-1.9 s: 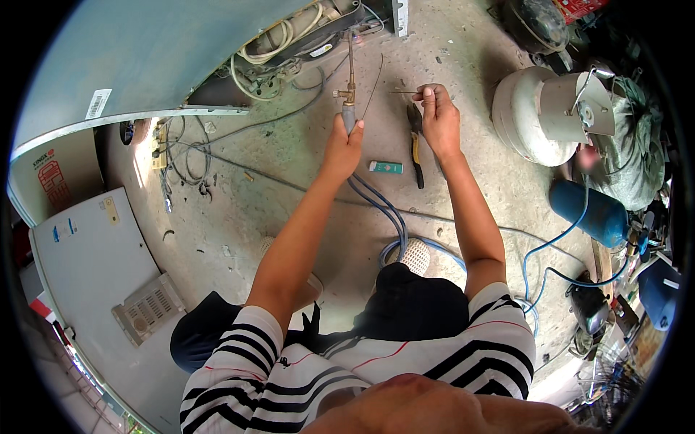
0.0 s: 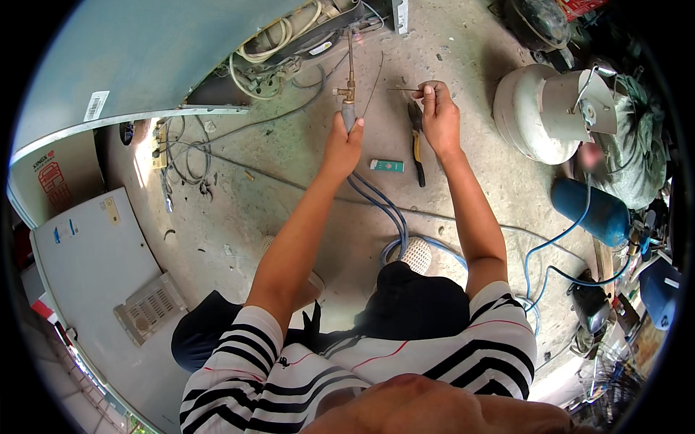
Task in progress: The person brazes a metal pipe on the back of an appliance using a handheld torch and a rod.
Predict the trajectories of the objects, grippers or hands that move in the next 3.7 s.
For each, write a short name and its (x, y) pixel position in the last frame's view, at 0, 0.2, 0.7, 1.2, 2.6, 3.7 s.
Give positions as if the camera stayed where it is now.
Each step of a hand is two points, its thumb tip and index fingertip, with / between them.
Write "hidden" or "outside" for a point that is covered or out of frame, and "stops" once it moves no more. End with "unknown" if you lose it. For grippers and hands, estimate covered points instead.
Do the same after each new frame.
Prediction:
thin brazing rod: (413, 90) (412, 89) (413, 90) (412, 90) (411, 91) (399, 56)
right hand: (427, 87)/(424, 89) (427, 87)/(424, 89) (426, 86)/(424, 88) (426, 87)/(423, 89) (427, 87)/(423, 91) (413, 62)/(409, 56)

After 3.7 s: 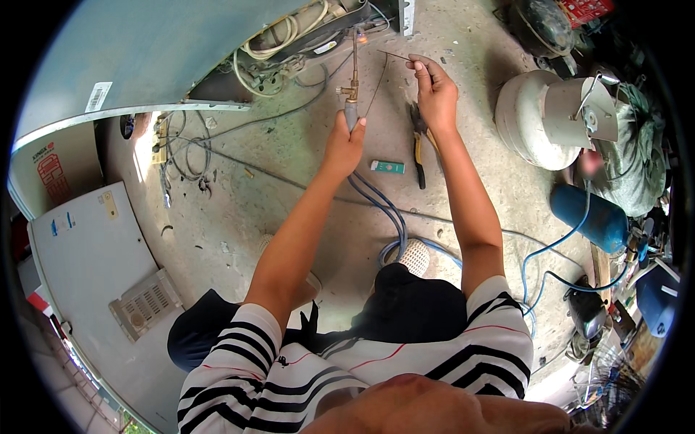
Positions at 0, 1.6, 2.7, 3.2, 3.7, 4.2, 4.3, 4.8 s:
thin brazing rod: (403, 58) (386, 44) (388, 49) (388, 51) (387, 49) (388, 49) (388, 50) (390, 55)
right hand: (417, 64)/(413, 58) (399, 53)/(397, 51) (398, 61)/(397, 58) (398, 63)/(399, 58) (398, 60)/(397, 56) (399, 62)/(399, 59) stops

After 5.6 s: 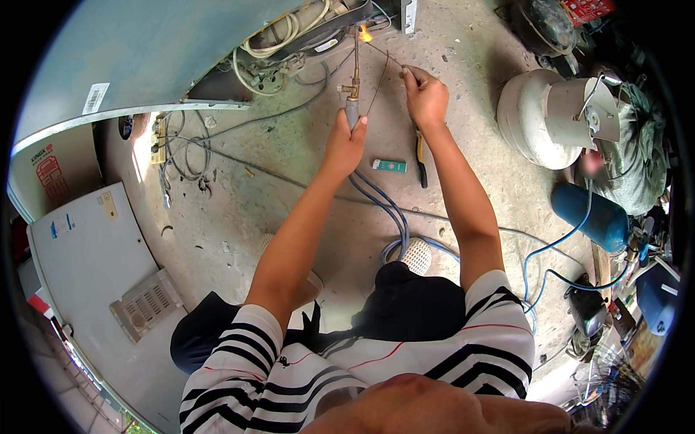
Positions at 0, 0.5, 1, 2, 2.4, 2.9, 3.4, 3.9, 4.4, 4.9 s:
right hand: (405, 72)/(404, 69) (411, 78)/(410, 78) (412, 76)/(410, 77) (413, 76)/(409, 82) (415, 75)/(408, 82) (412, 66)/(405, 74) (405, 58)/(400, 68) stops

